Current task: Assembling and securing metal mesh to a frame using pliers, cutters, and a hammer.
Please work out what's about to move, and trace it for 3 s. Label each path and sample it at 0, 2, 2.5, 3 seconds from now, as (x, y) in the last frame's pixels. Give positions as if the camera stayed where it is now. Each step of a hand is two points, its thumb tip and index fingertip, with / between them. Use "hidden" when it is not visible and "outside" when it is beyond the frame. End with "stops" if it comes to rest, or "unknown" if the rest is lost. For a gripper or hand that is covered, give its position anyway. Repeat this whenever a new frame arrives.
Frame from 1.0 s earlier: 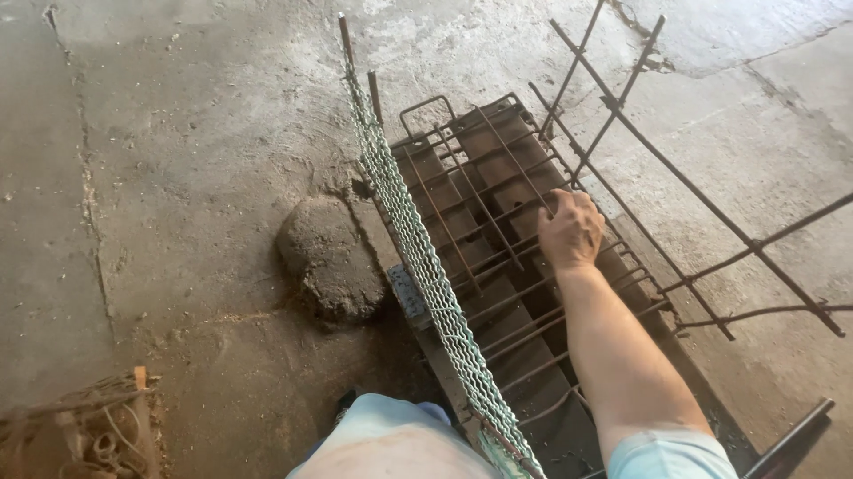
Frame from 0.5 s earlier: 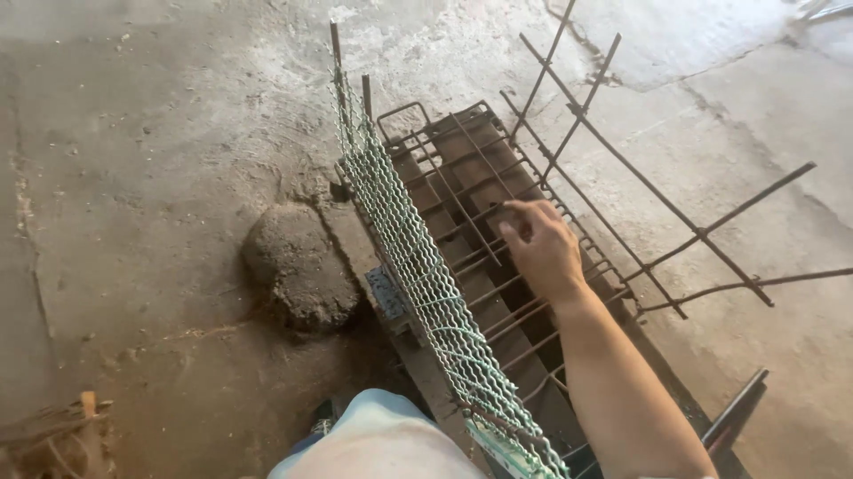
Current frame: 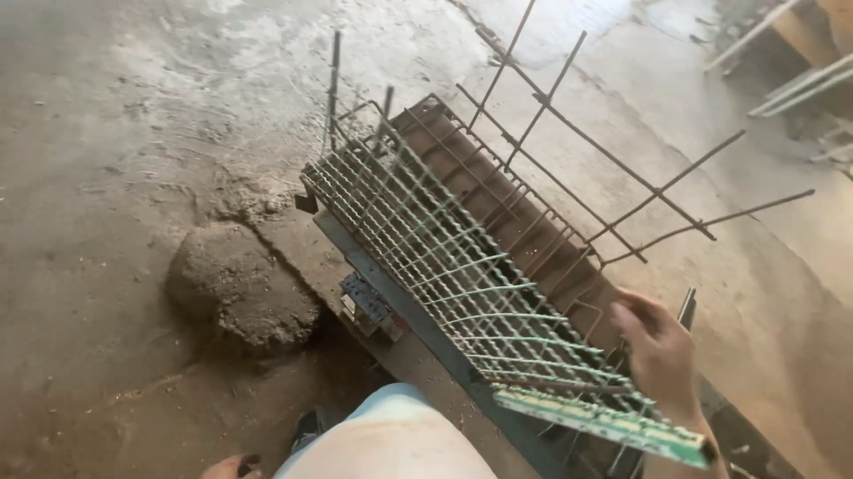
right hand: (618, 312)/(615, 294) outside outside outside

